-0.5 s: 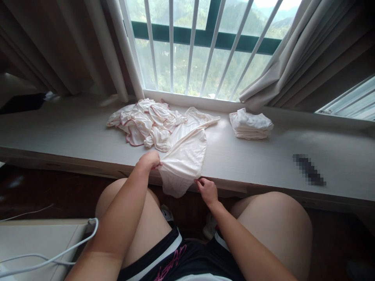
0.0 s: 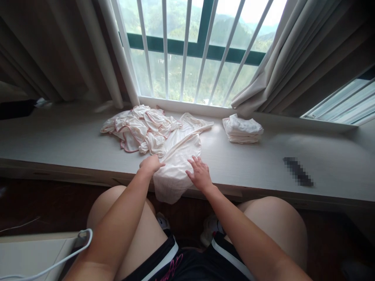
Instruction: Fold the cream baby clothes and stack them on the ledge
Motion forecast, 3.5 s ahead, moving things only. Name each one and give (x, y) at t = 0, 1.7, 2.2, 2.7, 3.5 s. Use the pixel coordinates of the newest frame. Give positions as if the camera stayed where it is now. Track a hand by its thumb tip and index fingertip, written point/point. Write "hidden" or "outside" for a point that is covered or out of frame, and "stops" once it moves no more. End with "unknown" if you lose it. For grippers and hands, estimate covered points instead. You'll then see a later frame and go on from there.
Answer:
cream baby garment with pink trim: (179, 156) (194, 158) (191, 160) (191, 158) (221, 160)
right hand: (187, 171)/(188, 162) (200, 116)/(200, 120) (187, 123)/(187, 122) unknown

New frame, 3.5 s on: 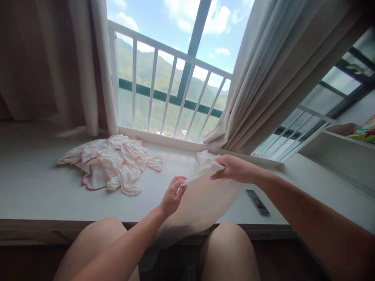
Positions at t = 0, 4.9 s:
cream baby garment with pink trim: (198, 201) (183, 200)
left hand: (185, 185)/(187, 188) (136, 175)/(131, 173)
right hand: (211, 178)/(213, 176) (227, 183)/(226, 185)

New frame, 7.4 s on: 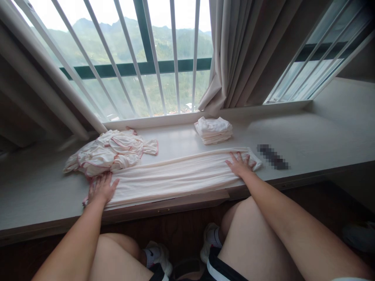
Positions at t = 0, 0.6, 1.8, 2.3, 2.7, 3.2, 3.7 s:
cream baby garment with pink trim: (175, 178) (178, 176) (183, 175) (178, 177) (176, 179) (179, 176) (185, 175)
right hand: (227, 160)/(232, 153) (216, 163)/(218, 155) unknown

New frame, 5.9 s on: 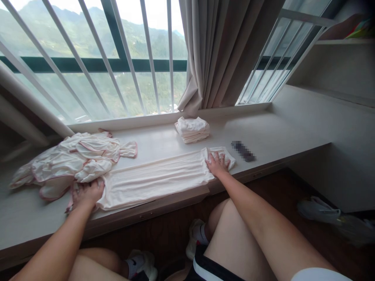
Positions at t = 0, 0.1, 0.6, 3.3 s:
left hand: (103, 183)/(95, 178) (106, 181)/(98, 177) (113, 179)/(106, 177) unknown

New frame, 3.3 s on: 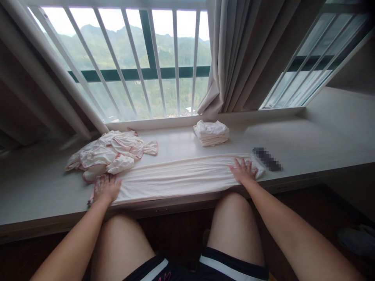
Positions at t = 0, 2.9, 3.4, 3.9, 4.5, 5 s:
right hand: (231, 165)/(236, 159) (186, 178)/(185, 167) (202, 167)/(205, 159) (233, 163)/(238, 157) (226, 163)/(230, 157) (186, 177)/(186, 167)

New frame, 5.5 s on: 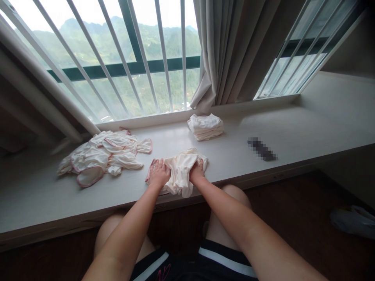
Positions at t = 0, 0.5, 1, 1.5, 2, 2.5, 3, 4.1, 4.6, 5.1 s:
cream baby garment with pink trim: (179, 171) (172, 173) (172, 174) (175, 172) (178, 171) (179, 173) (178, 173) (169, 176) (169, 169) (167, 159)
left hand: (169, 169)/(166, 161) (119, 176)/(112, 171) (115, 178)/(108, 176) (132, 173)/(123, 168) (167, 171)/(164, 163) unknown
right hand: (186, 174)/(184, 163) (221, 157)/(224, 150) (224, 156)/(228, 150) (216, 158)/(219, 151) (187, 167)/(188, 157) (190, 168)/(184, 160) (189, 167)/(184, 159) (213, 159)/(217, 152) (211, 154)/(215, 147) unknown

